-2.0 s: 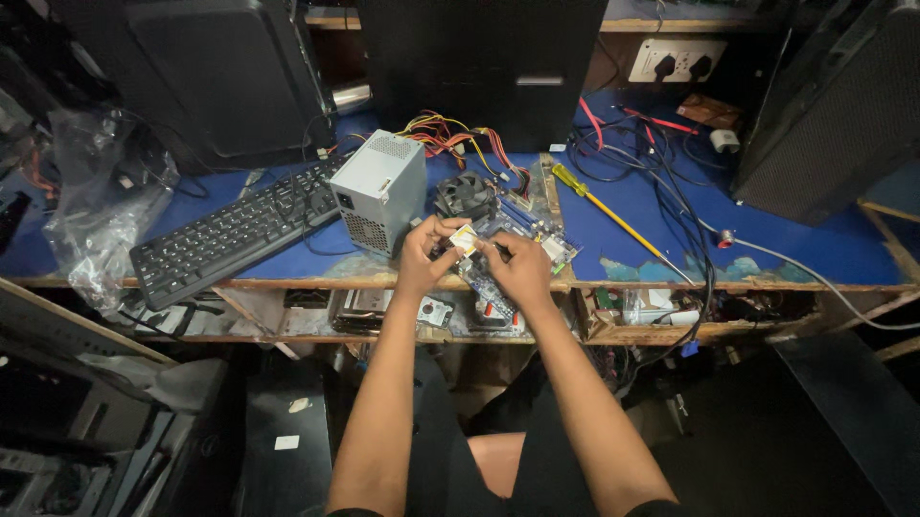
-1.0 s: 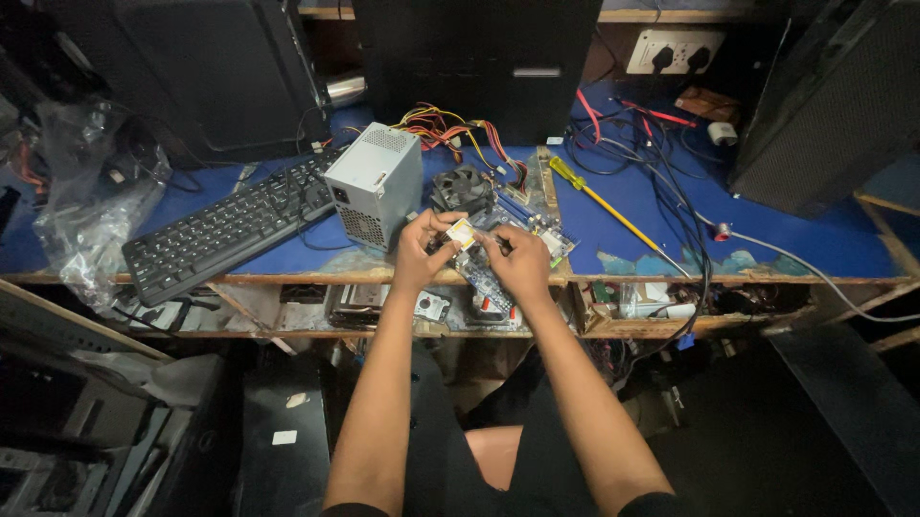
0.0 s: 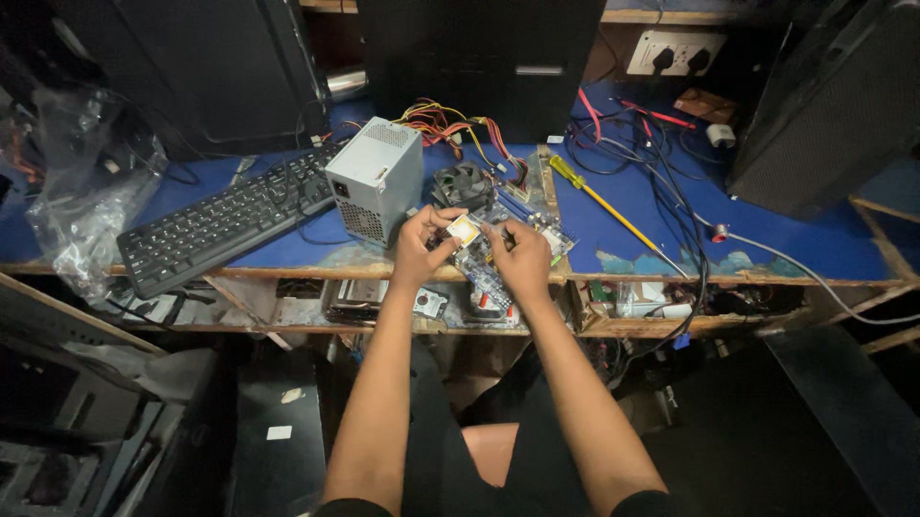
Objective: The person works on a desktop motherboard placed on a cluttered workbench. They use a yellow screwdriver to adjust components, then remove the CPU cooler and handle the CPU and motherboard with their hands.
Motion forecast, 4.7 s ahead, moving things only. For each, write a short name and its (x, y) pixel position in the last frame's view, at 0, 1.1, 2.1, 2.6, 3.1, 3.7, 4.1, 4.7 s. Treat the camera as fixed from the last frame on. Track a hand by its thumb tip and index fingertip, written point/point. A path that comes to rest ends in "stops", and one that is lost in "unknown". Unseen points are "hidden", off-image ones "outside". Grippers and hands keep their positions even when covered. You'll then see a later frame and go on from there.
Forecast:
thin metal tweezers: (487, 225) (487, 229) (489, 228) (488, 230) (488, 230) (503, 204) (513, 219) hidden
right hand: (487, 229)/(498, 238) (483, 232)/(493, 233) (488, 232)/(493, 233) (484, 233)/(495, 238) (485, 234)/(495, 239) (517, 230)/(521, 210) (529, 242)/(524, 222) (552, 227)/(555, 227)

